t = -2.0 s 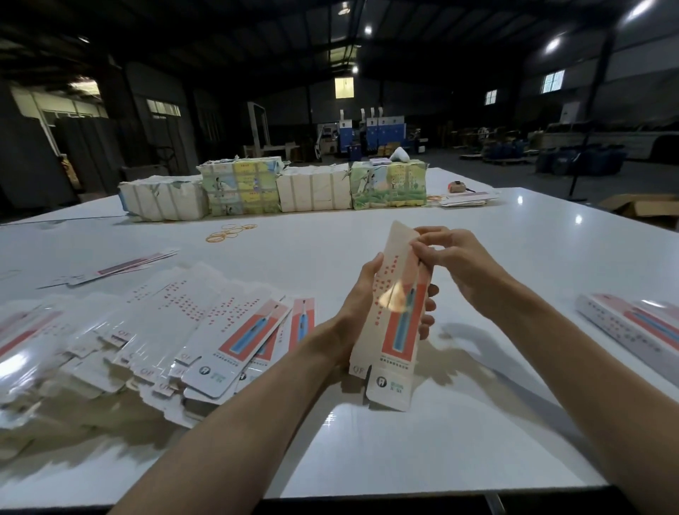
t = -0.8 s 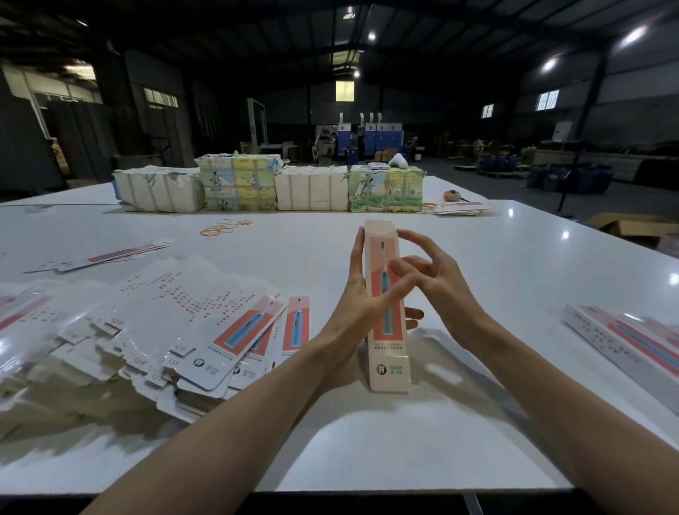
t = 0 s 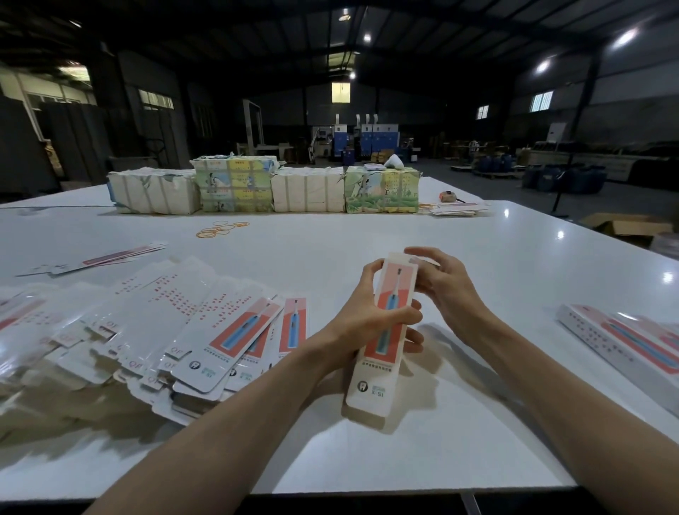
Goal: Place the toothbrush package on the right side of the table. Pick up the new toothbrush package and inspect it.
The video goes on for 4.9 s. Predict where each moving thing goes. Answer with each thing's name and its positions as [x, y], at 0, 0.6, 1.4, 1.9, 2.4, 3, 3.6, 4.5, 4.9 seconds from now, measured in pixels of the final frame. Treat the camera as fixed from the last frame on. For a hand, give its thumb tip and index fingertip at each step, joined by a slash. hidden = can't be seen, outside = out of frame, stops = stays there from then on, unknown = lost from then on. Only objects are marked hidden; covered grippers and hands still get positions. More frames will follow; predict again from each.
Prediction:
white and red toothbrush package: [385, 330] [384, 332] [375, 328] [390, 329] [392, 304] [609, 354] [637, 346] stops
white and red toothbrush package: [228, 343] [228, 343] [228, 343] [228, 343] [228, 343] [228, 343] [228, 343] [231, 340] [238, 315]
left hand: [420, 313]/[394, 265] [420, 314]/[391, 260] [411, 305]/[382, 253] [406, 285]/[383, 258] [377, 260]/[359, 250] [406, 311]/[423, 312] [400, 306]/[418, 309] [273, 339]/[240, 309] [271, 302]/[251, 291]
right hand: [414, 256]/[405, 251] [409, 256]/[399, 255] [402, 262]/[393, 259] [402, 260]/[394, 256] [371, 303]/[370, 266] [578, 339]/[577, 307] [448, 276]/[448, 280] [427, 299]/[413, 294] [424, 299]/[410, 300]

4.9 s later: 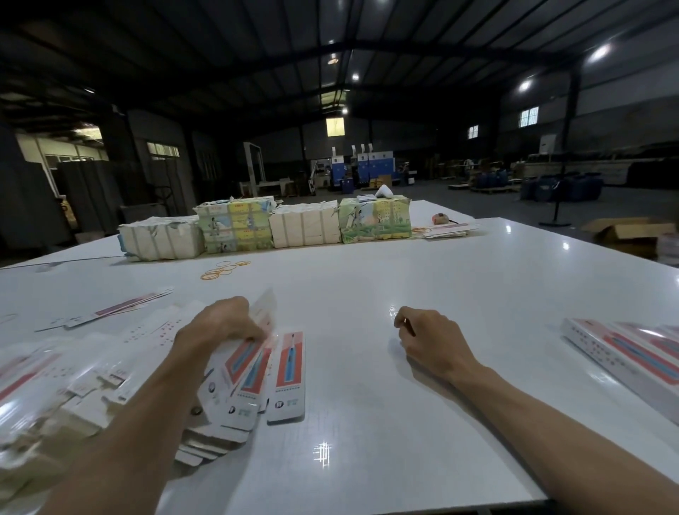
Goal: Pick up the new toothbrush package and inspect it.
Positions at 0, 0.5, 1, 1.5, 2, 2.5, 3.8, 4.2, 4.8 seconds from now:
white and red toothbrush package: [236, 355] [364, 344] [363, 350] [363, 352] [360, 343] [367, 342] [367, 358] [366, 360] [363, 364]
left hand: [267, 339]/[248, 330] [356, 293]/[381, 312] [344, 294]/[378, 318] [348, 292]/[381, 317] [364, 286]/[383, 320] [352, 286]/[349, 277] [405, 343]/[378, 290] [405, 346]/[376, 285] [404, 347]/[381, 289]
right hand: [412, 325]/[400, 326] [408, 319]/[400, 320] [370, 293]/[366, 279] [374, 289]/[370, 292] [382, 274]/[375, 275] [375, 285]/[379, 266] [396, 276]/[383, 285] [396, 284]/[389, 288] [398, 287]/[388, 290]

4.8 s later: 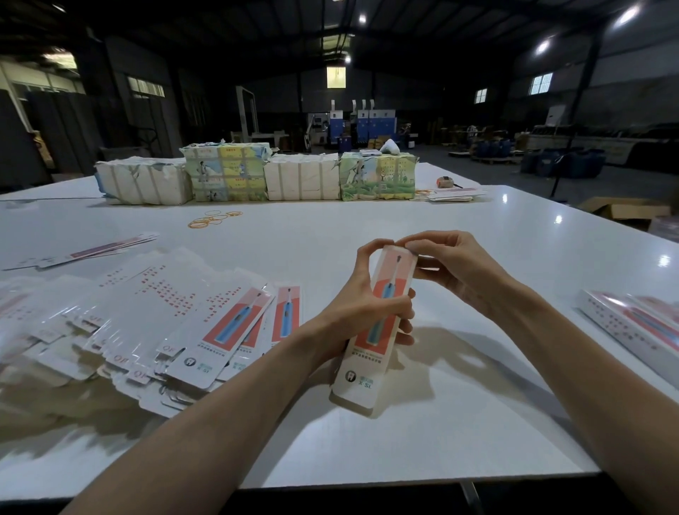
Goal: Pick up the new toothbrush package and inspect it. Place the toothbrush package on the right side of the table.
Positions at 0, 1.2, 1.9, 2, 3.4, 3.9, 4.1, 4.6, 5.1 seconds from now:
white and red toothbrush package: [376, 324] [436, 298] [665, 345] [631, 332] stops
white and red toothbrush package: [223, 333] [223, 333] [223, 333] [223, 333] [265, 281] [388, 312] [385, 312] [377, 310] [386, 305]
left hand: [413, 309]/[391, 246] [376, 247]/[385, 255] [412, 298]/[424, 294] [411, 301]/[422, 302] [286, 263]/[277, 259] [393, 281]/[390, 275] [394, 282]/[390, 274] [362, 242]/[393, 272] [379, 244]/[419, 281]
right hand: [410, 245]/[399, 247] [411, 296]/[418, 267] [581, 318]/[584, 285] [517, 286]/[519, 267] [426, 284]/[419, 282] [425, 271]/[419, 265] [416, 245]/[412, 224] [385, 258]/[382, 249] [407, 240]/[405, 247]

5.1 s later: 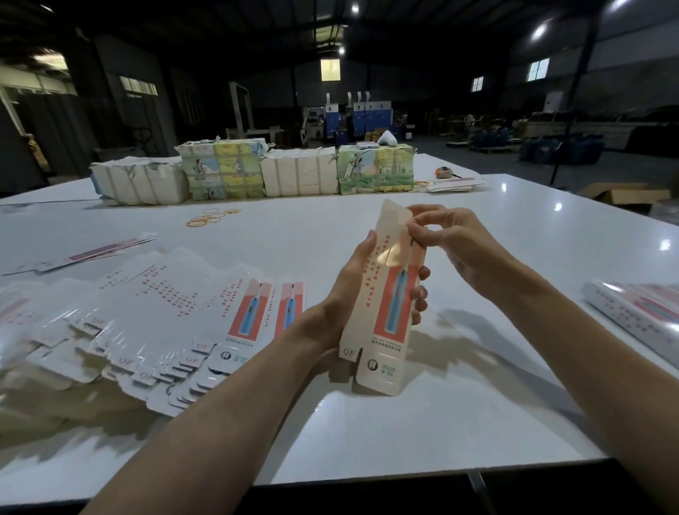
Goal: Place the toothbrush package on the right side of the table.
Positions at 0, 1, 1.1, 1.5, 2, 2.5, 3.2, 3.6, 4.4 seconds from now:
white and red toothbrush package: [388, 298] [383, 313] [386, 308] [377, 288] [371, 290] [383, 294] [385, 313] [385, 316] [389, 322]
left hand: [380, 237]/[421, 273] [381, 245]/[424, 278] [385, 242]/[425, 279] [372, 230]/[404, 270] [360, 226]/[349, 204] [416, 282]/[368, 208] [421, 291]/[384, 234] [423, 294]/[390, 235] [425, 306]/[401, 233]
right hand: [407, 232]/[406, 239] [403, 233]/[407, 249] [408, 231]/[411, 247] [405, 224]/[399, 219] [387, 240]/[396, 205] [391, 241]/[395, 209] [418, 225]/[411, 224] [421, 232]/[406, 231] [416, 232]/[405, 238]

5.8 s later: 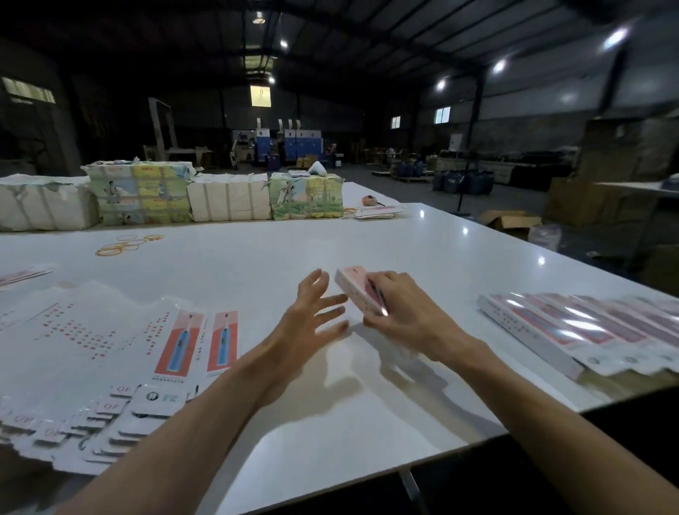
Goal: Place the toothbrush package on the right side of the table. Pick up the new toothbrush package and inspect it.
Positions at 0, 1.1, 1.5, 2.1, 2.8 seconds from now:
white and red toothbrush package: [377, 310] [524, 316] stops
white and red toothbrush package: [173, 361] [173, 361] [173, 361] [162, 355] [252, 281]
left hand: [330, 273]/[332, 278] [348, 312]/[352, 319] [323, 289]/[321, 297] [179, 352]/[137, 318] [249, 266]/[249, 270]
right hand: [360, 317]/[365, 292] [344, 291]/[348, 290] [349, 297]/[347, 297] stops

